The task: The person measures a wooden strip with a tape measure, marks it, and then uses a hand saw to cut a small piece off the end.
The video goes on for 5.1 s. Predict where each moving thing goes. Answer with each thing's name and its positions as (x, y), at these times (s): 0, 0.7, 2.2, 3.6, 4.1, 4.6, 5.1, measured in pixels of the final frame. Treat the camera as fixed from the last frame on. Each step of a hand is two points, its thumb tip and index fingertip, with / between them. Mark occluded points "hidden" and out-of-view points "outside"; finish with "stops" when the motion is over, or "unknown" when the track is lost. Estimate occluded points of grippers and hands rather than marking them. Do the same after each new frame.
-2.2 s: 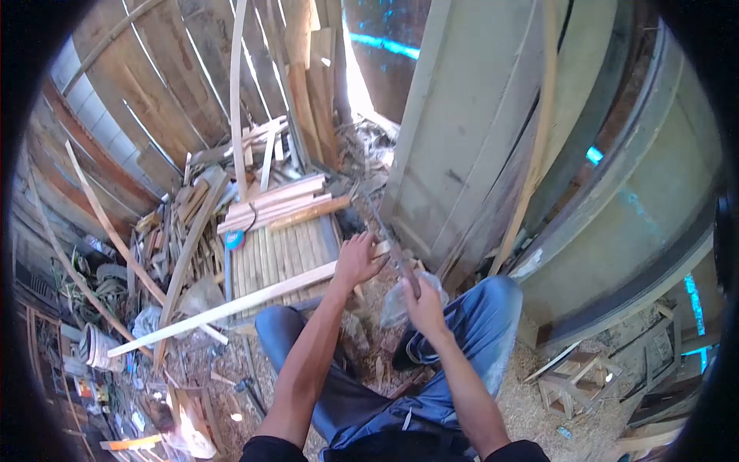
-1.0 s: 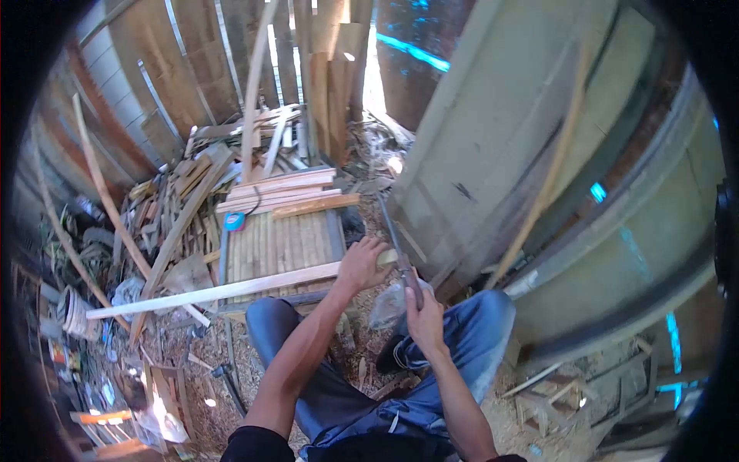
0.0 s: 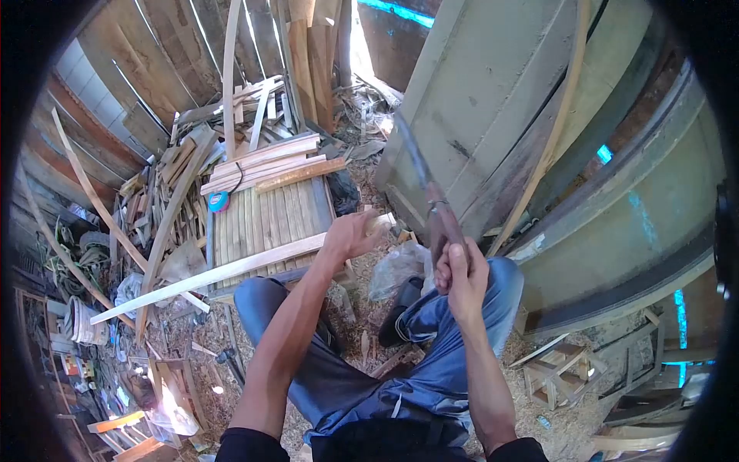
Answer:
long pale wooden strip: (245, 264) (244, 256) (246, 243) (241, 255) stops
hand saw with wooden handle: (434, 196) (418, 243) (417, 241) (399, 229) (412, 260) (408, 257) (400, 245)
left hand: (386, 230)/(373, 214) (382, 207)/(376, 214) (381, 207)/(372, 210) (376, 213)/(369, 205) (376, 210)/(369, 202) (375, 210)/(370, 203) (377, 215)/(371, 207)
right hand: (450, 241)/(439, 250) (427, 286)/(432, 290) (432, 290)/(435, 297) (416, 264)/(418, 280) (433, 307)/(429, 308) (424, 296)/(420, 298) (417, 289)/(414, 293)

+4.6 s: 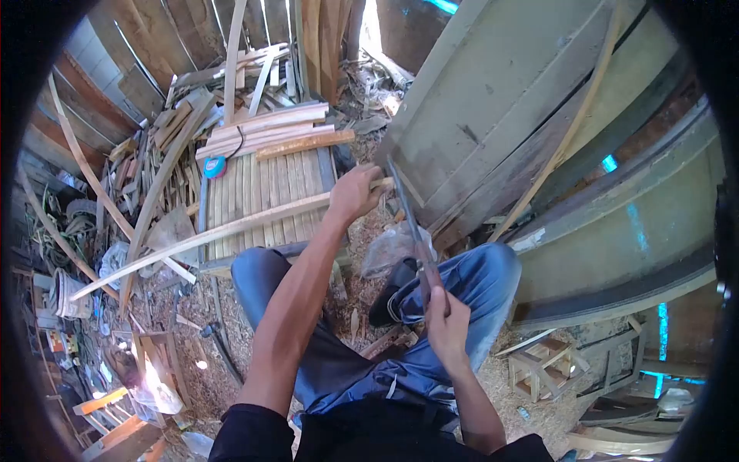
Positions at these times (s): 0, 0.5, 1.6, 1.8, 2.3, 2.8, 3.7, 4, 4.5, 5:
hand saw with wooden handle: (418, 238) (411, 225) (405, 194) (402, 192) (416, 201) (413, 206) (410, 200) (407, 201) (407, 202) (410, 208)
right hand: (433, 279)/(426, 281) (426, 271)/(420, 275) (425, 228)/(419, 255) (423, 229)/(414, 253) (439, 241)/(432, 264) (433, 248)/(428, 268) (427, 241)/(420, 264) (423, 242)/(414, 253) (422, 243)/(416, 262) (426, 249)/(422, 264)

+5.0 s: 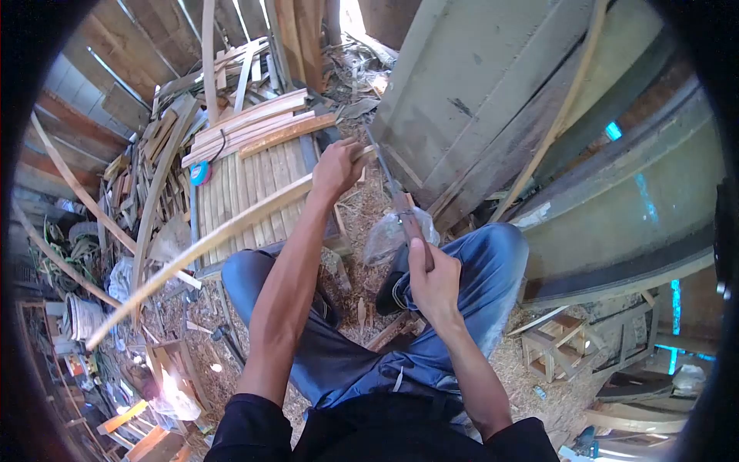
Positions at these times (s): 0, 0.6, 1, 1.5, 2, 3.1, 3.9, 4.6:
hand saw with wooden handle: (397, 194) (401, 202) (398, 203) (412, 236) (406, 227) (393, 202) (396, 185) (395, 185)
left hand: (367, 160)/(362, 152) (371, 170)/(367, 162) (373, 171)/(368, 162) (372, 174)/(369, 162) (375, 176)/(372, 165) (373, 178)/(369, 168) (375, 186)/(368, 178) (374, 180)/(366, 174)
right hand: (417, 238)/(416, 253) (416, 249)/(416, 256) (420, 261)/(416, 267) (425, 279)/(423, 276) (420, 286)/(417, 287) (413, 259)/(408, 264) (414, 227)/(410, 244) (416, 220)/(410, 249)

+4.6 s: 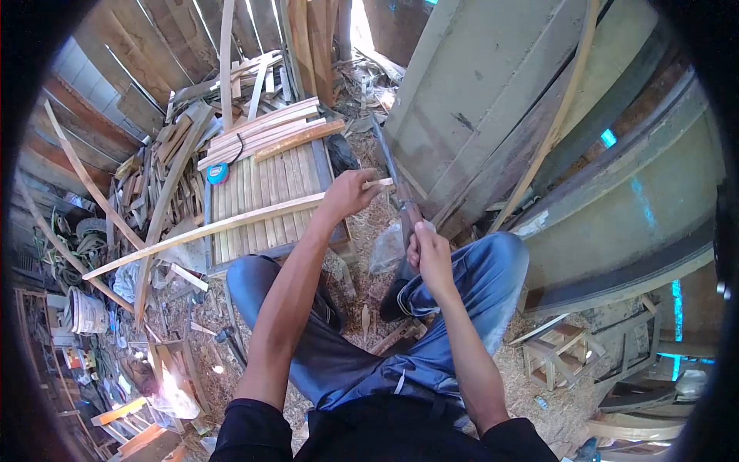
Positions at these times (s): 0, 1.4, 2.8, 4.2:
long pale wooden strip: (238, 221) (242, 228) (224, 233) (243, 218)
left hand: (381, 187)/(374, 181) (385, 196)/(378, 176) (381, 197)/(371, 182) (385, 181)/(380, 167)

